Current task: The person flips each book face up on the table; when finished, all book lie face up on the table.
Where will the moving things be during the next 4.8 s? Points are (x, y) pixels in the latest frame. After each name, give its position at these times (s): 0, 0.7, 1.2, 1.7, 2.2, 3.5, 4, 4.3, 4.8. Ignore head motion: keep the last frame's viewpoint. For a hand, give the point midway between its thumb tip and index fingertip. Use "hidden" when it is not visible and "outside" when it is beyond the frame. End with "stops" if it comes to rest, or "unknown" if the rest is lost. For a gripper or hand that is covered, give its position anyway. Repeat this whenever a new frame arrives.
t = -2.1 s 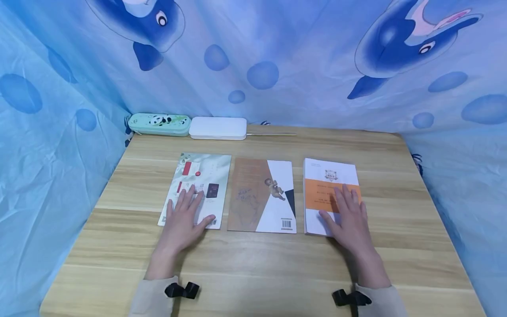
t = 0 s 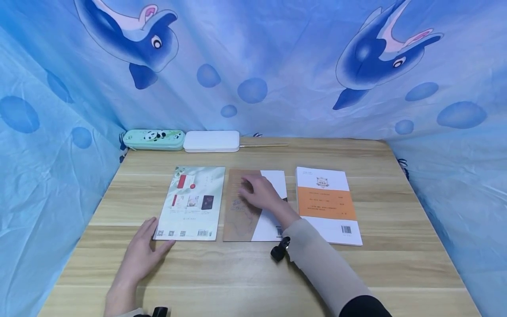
pale green and white magazine: (192, 202) (192, 202) (192, 202) (190, 202) (191, 202) (190, 200) (186, 197) (180, 197) (174, 188)
left hand: (160, 230) (160, 229) (157, 233) (157, 235) (157, 236) (155, 237) (139, 231) (131, 227) (123, 228)
right hand: (235, 184) (224, 176) (217, 173) (217, 172) (217, 170) (217, 168) (214, 163) (213, 159) (207, 152)

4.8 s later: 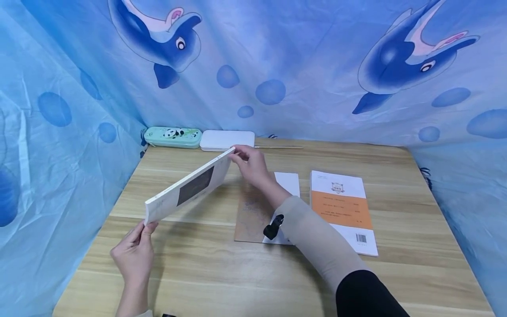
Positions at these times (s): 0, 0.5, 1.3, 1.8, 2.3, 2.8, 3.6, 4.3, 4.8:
pale green and white magazine: (190, 186) (185, 184) (189, 190) (193, 198) (193, 200) (192, 201) (192, 202) (198, 204) (198, 205)
left hand: (142, 222) (142, 223) (148, 227) (149, 233) (150, 230) (149, 207) (141, 206) (160, 228) (165, 230)
right hand: (223, 152) (224, 148) (218, 161) (214, 172) (219, 174) (218, 192) (223, 195) (228, 183) (224, 183)

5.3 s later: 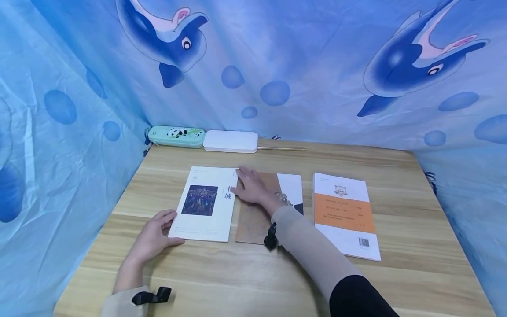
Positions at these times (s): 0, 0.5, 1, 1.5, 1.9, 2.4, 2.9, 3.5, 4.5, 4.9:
brown and white art book: (269, 209) (269, 209) (269, 209) (269, 209) (269, 209) (269, 209) (273, 207) (274, 208) (276, 201) (276, 196)
left hand: (174, 228) (175, 227) (177, 226) (208, 217) (235, 227) (239, 233) (241, 233) (244, 233) (241, 227) (235, 221)
right hand: (228, 178) (230, 176) (233, 176) (253, 174) (270, 178) (286, 179) (293, 182) (300, 177) (306, 176) (306, 171)

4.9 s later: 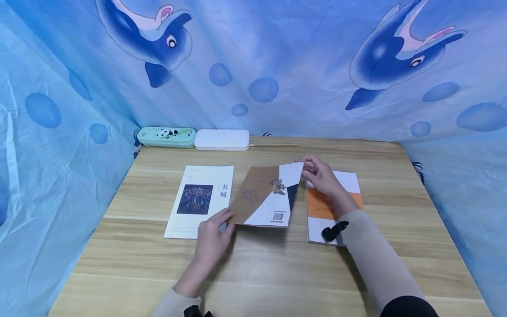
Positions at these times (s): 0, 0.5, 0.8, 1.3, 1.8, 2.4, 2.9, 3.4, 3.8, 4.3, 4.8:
brown and white art book: (268, 193) (268, 187) (266, 181) (264, 179) (261, 180) (254, 184) (256, 192) (258, 202) (258, 203) (256, 203) (252, 196)
left hand: (228, 220) (226, 215) (226, 213) (230, 215) (230, 217) (220, 212) (220, 214) (219, 210) (212, 197) (215, 191) (213, 199)
right hand: (297, 167) (298, 154) (298, 150) (297, 142) (291, 140) (283, 146) (274, 156) (268, 167) (277, 180) (280, 199) (281, 189)

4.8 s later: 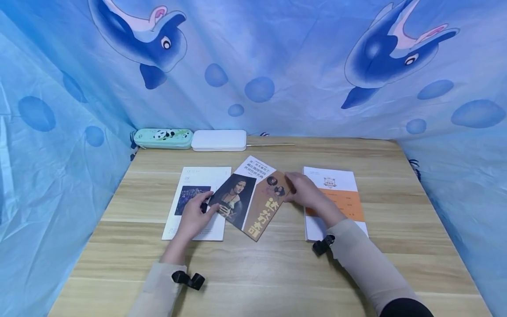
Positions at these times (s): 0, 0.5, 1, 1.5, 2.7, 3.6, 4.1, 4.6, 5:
brown and white art book: (250, 196) (256, 197) (258, 197) (263, 200) stops
left hand: (210, 200) (222, 215) (227, 220) (230, 225) (276, 228) (301, 232) (307, 233) stops
right hand: (279, 188) (277, 176) (274, 176) (276, 178) (319, 181) (347, 177) (347, 178) (350, 181) (353, 181)

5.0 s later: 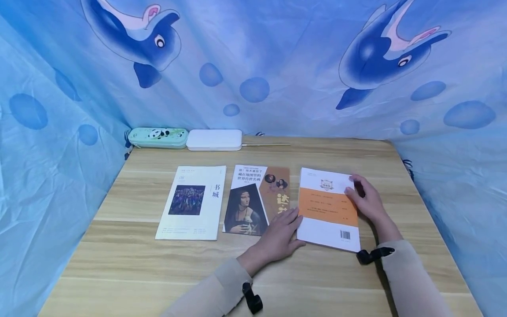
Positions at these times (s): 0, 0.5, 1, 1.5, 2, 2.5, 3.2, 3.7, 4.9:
orange and white illustrated book: (328, 208) (328, 209) (328, 206) (330, 199) (330, 192) (326, 189) (325, 192) (322, 196) (322, 208)
left hand: (301, 231) (299, 229) (298, 226) (291, 215) (285, 208) (285, 212) (288, 218) (290, 230) (278, 203)
right hand: (347, 182) (353, 185) (355, 186) (363, 177) (367, 175) (367, 170) (364, 165) (351, 162) (344, 183)

